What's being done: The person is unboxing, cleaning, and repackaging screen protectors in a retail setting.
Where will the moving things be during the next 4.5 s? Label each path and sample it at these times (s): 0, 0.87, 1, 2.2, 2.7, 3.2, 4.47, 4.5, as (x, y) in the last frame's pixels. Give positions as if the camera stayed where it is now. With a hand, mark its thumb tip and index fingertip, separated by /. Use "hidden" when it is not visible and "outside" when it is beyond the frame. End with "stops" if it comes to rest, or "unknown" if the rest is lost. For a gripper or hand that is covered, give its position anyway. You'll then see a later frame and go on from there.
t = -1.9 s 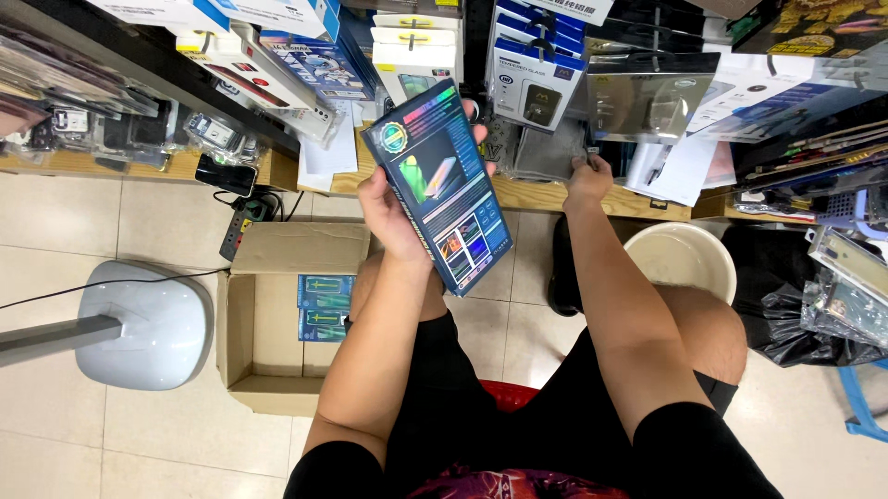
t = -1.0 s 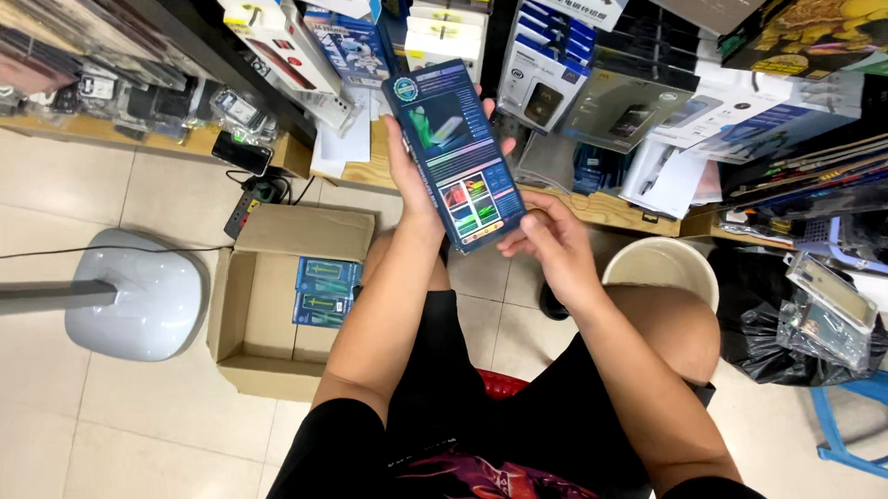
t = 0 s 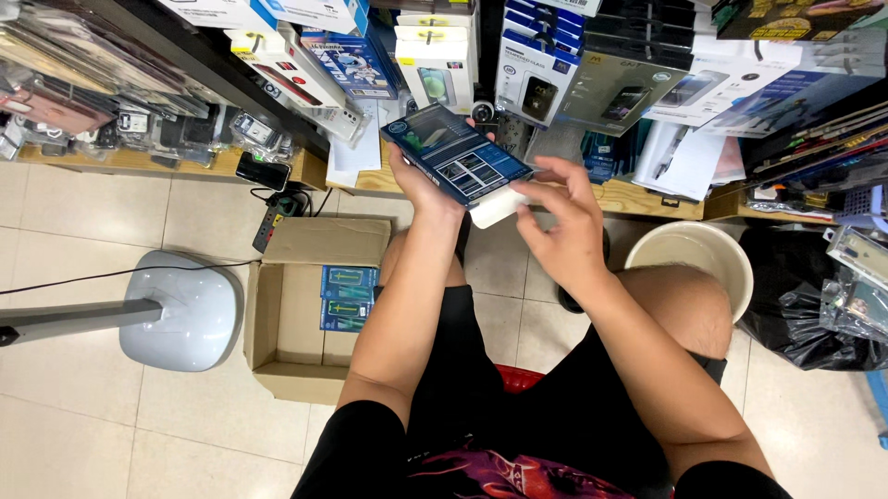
blue holographic screen protector box: (457, 157) (453, 159) (434, 154) (430, 148) (412, 153) (357, 142) (458, 186) (454, 185)
screen protector in clear alignment tray: hidden hidden hidden (526, 206) (519, 205) (544, 180) hidden hidden
clear plastic wrapper: hidden hidden hidden (535, 208) (527, 207) (548, 182) (531, 147) (523, 147)
left hand: (394, 135)/(444, 107) (392, 139)/(427, 117) (372, 147)/(399, 108) (358, 171)/(374, 79) (342, 193)/(344, 90) (296, 164)/(312, 97) (395, 153)/(475, 124) (387, 153)/(467, 123)
right hand: (523, 205)/(514, 184) (514, 207)/(509, 205) (518, 206)/(512, 204) (534, 207)/(537, 207) (533, 204)/(546, 201) (612, 179)/(619, 182) (556, 193)/(549, 189) (547, 204)/(541, 203)

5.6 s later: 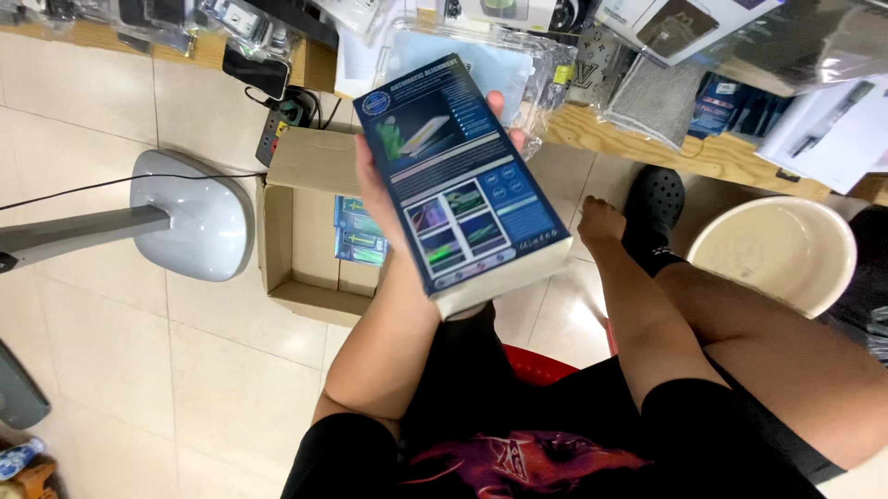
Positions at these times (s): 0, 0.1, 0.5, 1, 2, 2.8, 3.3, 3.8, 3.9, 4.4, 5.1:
blue holographic screen protector box: (461, 180) (464, 168) (491, 168) (537, 161) (544, 204) (527, 107) (516, 89) (503, 69) stops
screen protector in clear alignment tray: (458, 76) (451, 68) (460, 89) (528, 113) (529, 97) (373, 62) (500, 56) (674, 137) (655, 170) (653, 202) outside
clear plastic wrapper: (469, 76) (460, 68) (471, 89) (537, 111) (536, 95) (389, 61) (506, 64) (666, 153) (647, 186) (633, 225) (622, 259)
small pink and green wipe packet: hidden hidden (659, 280) (600, 348) hidden hidden hidden hidden hidden hidden hidden
left hand: (362, 149)/(431, 111) (366, 137)/(439, 97) (388, 140)/(468, 96) (468, 125)/(532, 91) (451, 150)/(518, 99) (330, 160)/(374, 69) (487, 124)/(487, 84) (635, 187)/(557, 72) (686, 223)/(659, 184) (645, 234)/(658, 208) (644, 261)/(664, 233)
right hand: (586, 214)/(590, 209) (579, 202)/(570, 189) (665, 255)/(680, 262) (607, 322)/(602, 319) (621, 276)/(636, 210) (563, 126)/(576, 111) (590, 93)/(579, 98) (674, 204)/(665, 181) (650, 223)/(638, 199) (779, 196)/(732, 152) outside

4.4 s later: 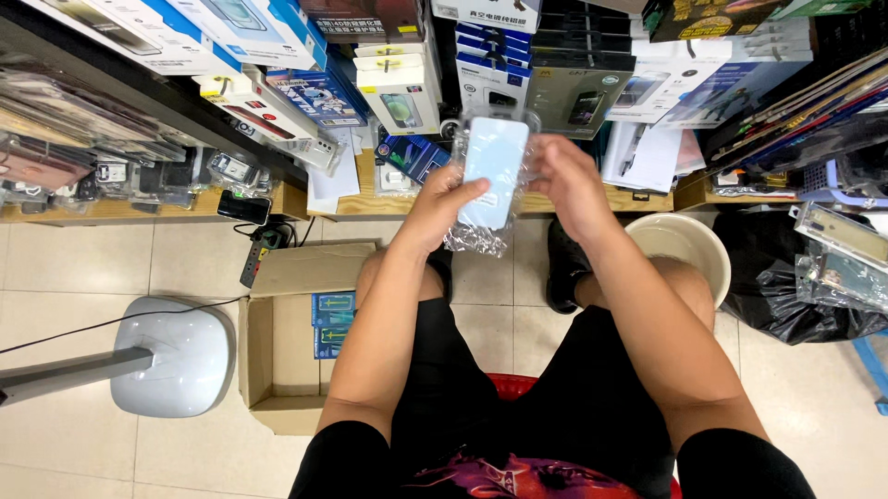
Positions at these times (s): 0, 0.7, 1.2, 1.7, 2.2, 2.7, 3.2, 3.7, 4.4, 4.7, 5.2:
screen protector in clear alignment tray: (493, 171) (601, 125) (525, 200) (521, 200) (563, 181) (562, 180) (575, 150) (571, 152) (577, 172) (574, 173) (557, 152)
clear plastic wrapper: (488, 187) (500, 223) (489, 154) (492, 145) (481, 183) (478, 183) (494, 138) (482, 170) (495, 173) stops
left hand: (487, 179)/(494, 171) (509, 214)/(521, 203) (472, 175)/(492, 177) (477, 170)/(490, 157) (458, 163)/(476, 146) (461, 166)/(482, 153) (476, 125)/(495, 116) (460, 147)/(477, 143) (471, 150)/(492, 144) (472, 150)/(492, 145) (473, 151)/(470, 133)
right hand: (548, 148)/(528, 142) (677, 92)/(666, 118) (566, 137)/(552, 150) (560, 153)/(512, 128) (575, 167)/(569, 109) (559, 168)/(576, 108) (648, 92)/(578, 60) (639, 116)/(579, 74) (651, 112)/(574, 87) (648, 119)/(566, 92) (534, 157)/(592, 84)

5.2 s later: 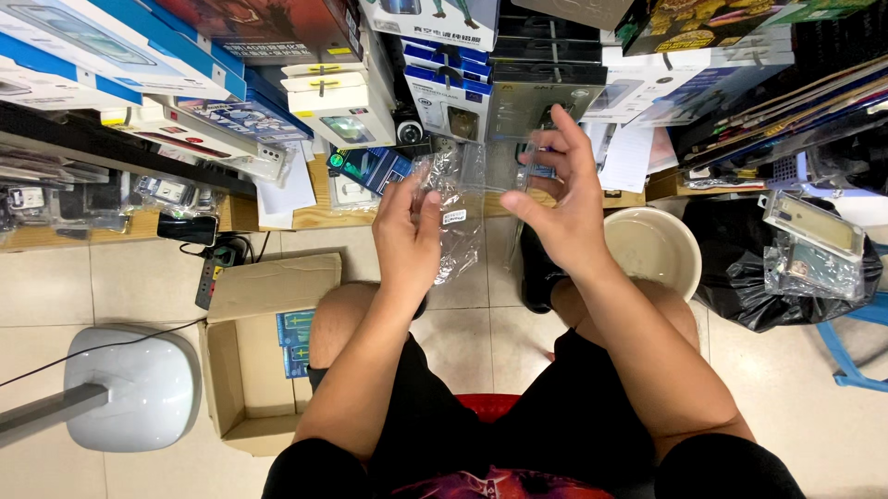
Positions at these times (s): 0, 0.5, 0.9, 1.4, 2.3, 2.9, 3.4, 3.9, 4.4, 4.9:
screen protector in clear alignment tray: (524, 194) (525, 194) (500, 196) (489, 196) (479, 188) (481, 189) (487, 189) (482, 185) (485, 195) (479, 194)
clear plastic wrapper: (452, 212) (497, 225) (500, 252) (493, 251) (459, 240) (456, 237) (447, 191) (451, 201) (461, 240) (461, 241)
left hand: (430, 192)/(426, 170) (514, 238)/(501, 220) (464, 204)/(477, 211) (453, 204)/(466, 212) (444, 196)/(454, 194) (443, 197)/(453, 192) (455, 208)/(460, 186) (448, 199)/(446, 182) (450, 200)/(454, 195) (445, 195)/(449, 191)
right hand: (499, 202)/(560, 113) (490, 195)/(555, 119) (554, 157)/(542, 131) (539, 169)/(534, 152) (520, 186)/(524, 150) (519, 187)/(524, 152) (524, 175)/(528, 148) (521, 178)/(525, 156) (519, 177)/(524, 157) (514, 186)/(519, 167)

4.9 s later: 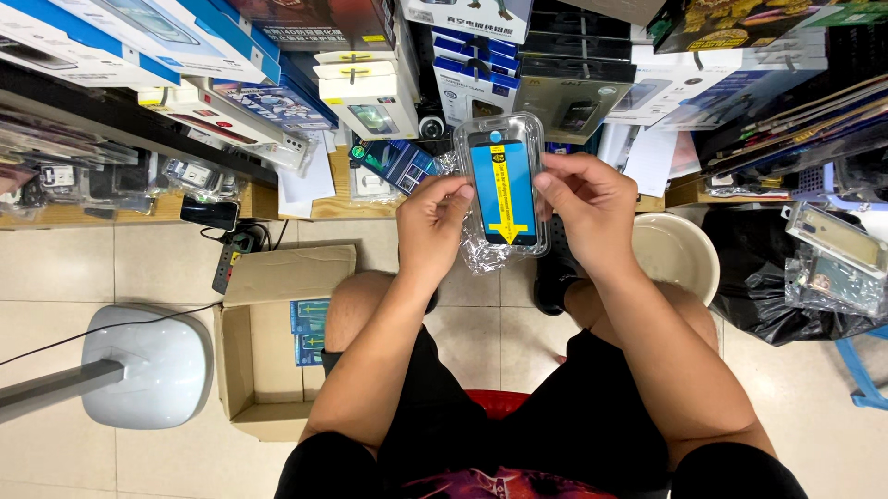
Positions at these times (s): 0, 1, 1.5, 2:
clear plastic wrapper: (481, 231) (463, 172) (463, 173) (465, 190)

